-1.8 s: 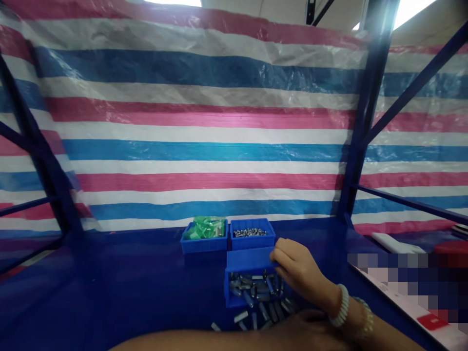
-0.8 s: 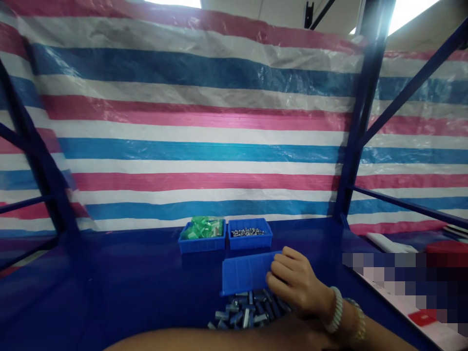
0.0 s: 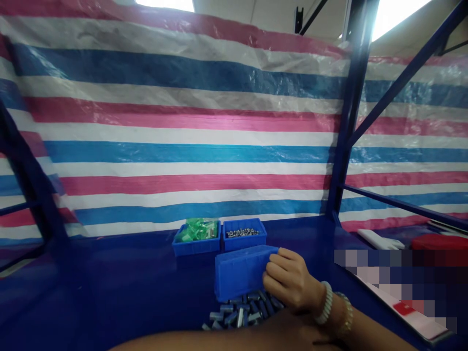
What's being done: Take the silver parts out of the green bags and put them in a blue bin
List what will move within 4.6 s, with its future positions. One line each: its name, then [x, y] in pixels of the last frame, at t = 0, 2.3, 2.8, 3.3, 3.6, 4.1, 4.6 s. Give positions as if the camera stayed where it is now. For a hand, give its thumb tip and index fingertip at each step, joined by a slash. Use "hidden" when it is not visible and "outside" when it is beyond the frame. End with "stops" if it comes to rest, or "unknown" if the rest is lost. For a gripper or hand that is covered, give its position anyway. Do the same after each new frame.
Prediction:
blue plastic bin: [244, 272] [296, 226] stops
blue plastic bin: [244, 234] [244, 234] [244, 234] [244, 234] [244, 234] [245, 236] [251, 252]
pile of long silver parts: [243, 312] [243, 295] [236, 301] [245, 305] [248, 302] stops
pile of small silver screws: [242, 233] [242, 233] [242, 233] [242, 233] [242, 233] [242, 234] [249, 252]
right hand: [268, 279]/[271, 287] outside [247, 316]/[230, 301] [269, 341]/[248, 282] [259, 244]/[249, 231] [242, 226]/[241, 221] [256, 235]/[249, 235]

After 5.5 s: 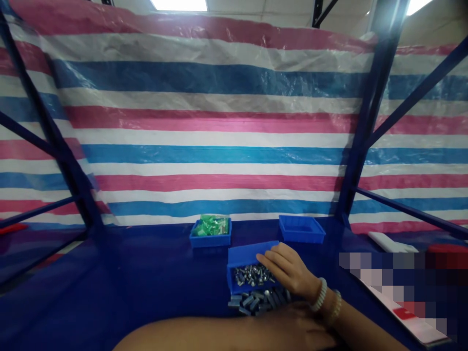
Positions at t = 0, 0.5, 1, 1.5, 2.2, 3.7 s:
blue plastic bin: [255, 268] [255, 265] [256, 258] [263, 240] [262, 230] [264, 228]
pile of small silver screws: [253, 276] [253, 283] stops
left hand: outside/[340, 344] [326, 349]/[338, 345] outside/[341, 342] outside/[343, 342] outside/[338, 342] outside/[337, 340]
right hand: [272, 267]/[258, 259] [272, 268]/[258, 261] [273, 271]/[258, 263] [277, 231]/[269, 225] [270, 220]/[268, 213] [278, 232]/[277, 231]

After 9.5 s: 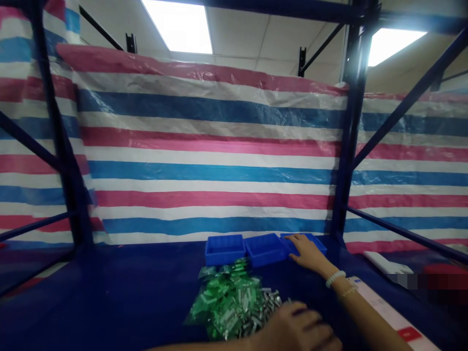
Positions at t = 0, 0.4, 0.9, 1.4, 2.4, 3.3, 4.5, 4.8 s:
pile of long silver parts: [263, 311] [263, 311] [263, 311] [263, 311] [263, 317] [277, 319] [286, 317] [286, 317]
bunch of green bags: [225, 297] [225, 297] [225, 297] [225, 297] [233, 304] [252, 304] [262, 313] [262, 313]
right hand: [291, 255]/[282, 238] [294, 253]/[282, 238] [290, 254]/[279, 240] [286, 253]/[279, 237] [294, 328]/[286, 336] [286, 342]/[276, 290] [284, 243]/[283, 245] [286, 244]/[285, 247]

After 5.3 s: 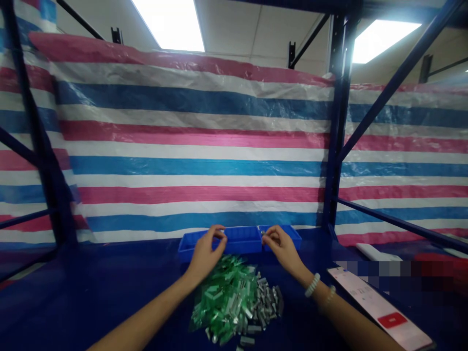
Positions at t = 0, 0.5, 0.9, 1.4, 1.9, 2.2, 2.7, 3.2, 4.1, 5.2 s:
silver hex spacer: hidden [246, 258] [248, 262] [245, 261] [273, 231] hidden hidden hidden hidden hidden
small silver part: hidden hidden hidden hidden hidden hidden hidden [252, 267] [259, 255] hidden
left hand: [225, 240]/[228, 231] [244, 263]/[244, 262] [245, 267]/[243, 264] [243, 266]/[241, 262] [244, 275]/[253, 271] [244, 277]/[253, 273] [244, 279]/[252, 276] [250, 272]/[249, 272] [245, 285]/[254, 277] [246, 289]/[253, 276]
right hand: [263, 238]/[265, 239] [248, 260]/[247, 266] [250, 268]/[246, 267] [247, 269]/[244, 259] [275, 233]/[272, 230] [274, 254]/[269, 252] [279, 286]/[277, 274] [250, 275]/[250, 264] [252, 266]/[253, 257] [283, 310]/[285, 306]

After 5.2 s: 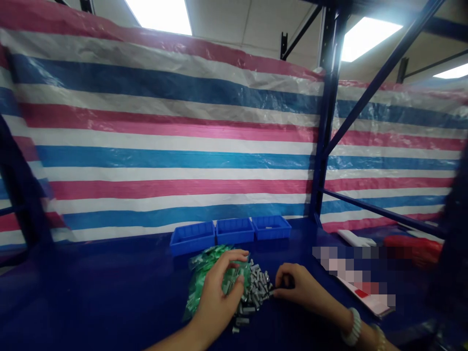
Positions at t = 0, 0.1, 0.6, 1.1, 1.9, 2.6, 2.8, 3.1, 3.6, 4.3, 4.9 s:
silver hex spacer: [271, 292] [271, 292] [272, 289] [237, 248] [236, 251] [242, 243] [263, 220] hidden hidden hidden hidden
small silver part: hidden hidden hidden hidden hidden hidden hidden hidden [256, 261] [242, 253] [242, 253]
left hand: [240, 276]/[247, 263] [240, 275]/[247, 263] [237, 270]/[244, 259] [234, 260]/[238, 247] [235, 256]/[234, 251] [234, 255]/[233, 250] [233, 259]/[235, 251] [232, 260]/[235, 252] [233, 261]/[237, 254] [235, 269]/[243, 258] [231, 265]/[239, 252]
right hand: [273, 293]/[276, 289] [274, 292]/[276, 289] [275, 289]/[275, 286] [233, 251]/[235, 247] [235, 258]/[238, 251] [241, 246]/[243, 241] [260, 223]/[261, 220] [260, 243]/[258, 241] [261, 261]/[255, 262] [243, 260]/[242, 256] [237, 263]/[242, 252]

